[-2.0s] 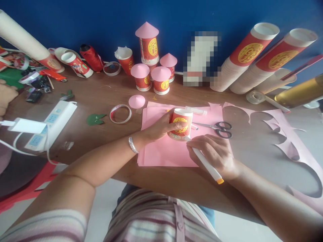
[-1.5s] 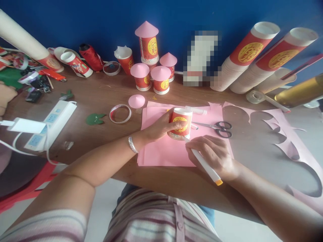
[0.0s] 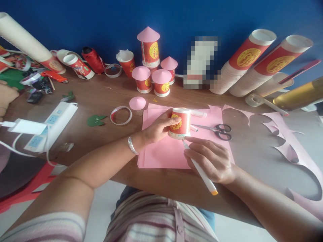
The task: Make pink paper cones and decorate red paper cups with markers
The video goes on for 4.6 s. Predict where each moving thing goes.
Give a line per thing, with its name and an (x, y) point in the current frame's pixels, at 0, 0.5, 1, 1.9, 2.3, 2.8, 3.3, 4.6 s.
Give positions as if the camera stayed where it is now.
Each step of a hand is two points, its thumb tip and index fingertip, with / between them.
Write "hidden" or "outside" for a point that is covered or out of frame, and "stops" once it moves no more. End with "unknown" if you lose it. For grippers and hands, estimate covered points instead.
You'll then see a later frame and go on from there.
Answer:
white marker with orange end: (201, 170) (202, 170) (202, 171) (202, 171) (201, 170) (201, 175) (207, 167) (203, 170)
left hand: (181, 118)/(185, 115) (191, 123)/(192, 119) (191, 124)/(193, 121) (192, 126)/(191, 118) (193, 126)/(193, 117) (192, 127)/(192, 119) (185, 120)/(185, 117) (189, 124)/(190, 122)

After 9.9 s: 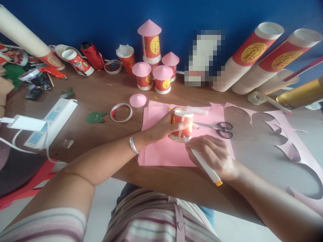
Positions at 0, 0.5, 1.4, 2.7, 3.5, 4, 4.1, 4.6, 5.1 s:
white marker with orange end: (205, 165) (206, 166) (206, 169) (205, 170) (207, 173) (204, 172) (203, 172) (201, 170) (201, 176)
right hand: (190, 146)/(186, 147) (192, 147)/(189, 148) (191, 148)/(189, 152) (192, 149)/(187, 154) (195, 151)/(189, 156) (192, 151)/(187, 155) (191, 151)/(186, 155) (188, 150)/(185, 153) (186, 159)/(184, 161)

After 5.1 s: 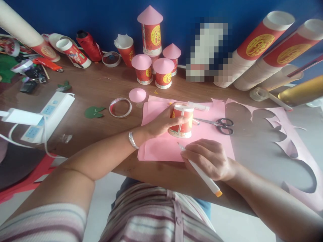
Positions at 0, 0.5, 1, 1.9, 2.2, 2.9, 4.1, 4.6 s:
white marker with orange end: (200, 171) (204, 164) (197, 165) (208, 163) (206, 162) (207, 166) stops
left hand: (192, 119)/(194, 113) (186, 112)/(192, 109) (194, 120)/(187, 115) (191, 118)/(192, 115) (191, 120)/(192, 117) (191, 121)/(192, 120) stops
right hand: (186, 154)/(184, 157) (191, 145)/(189, 146) (187, 149)/(184, 151) (190, 144)/(187, 146) stops

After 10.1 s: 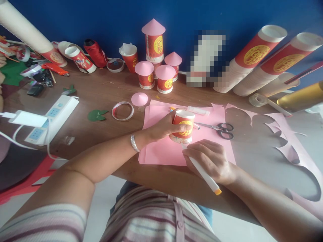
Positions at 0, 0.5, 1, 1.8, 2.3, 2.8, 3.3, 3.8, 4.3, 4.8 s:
white marker with orange end: (201, 171) (202, 173) (202, 173) (207, 170) (208, 165) (208, 165) (208, 167) (208, 164) (209, 168) (206, 168)
left hand: (193, 129)/(195, 121) (193, 125)/(194, 121) (189, 121)/(189, 110) (191, 121)/(196, 118) (191, 123)/(196, 118) (191, 124)/(195, 117) stops
right hand: (188, 153)/(185, 155) (188, 156)/(186, 159) (189, 157)/(185, 159) (191, 153)/(188, 154) (191, 147)/(190, 148) (191, 147)/(189, 151) (191, 148)/(189, 150) (193, 147)/(188, 148) (193, 148)/(190, 151) (191, 149)/(188, 151)

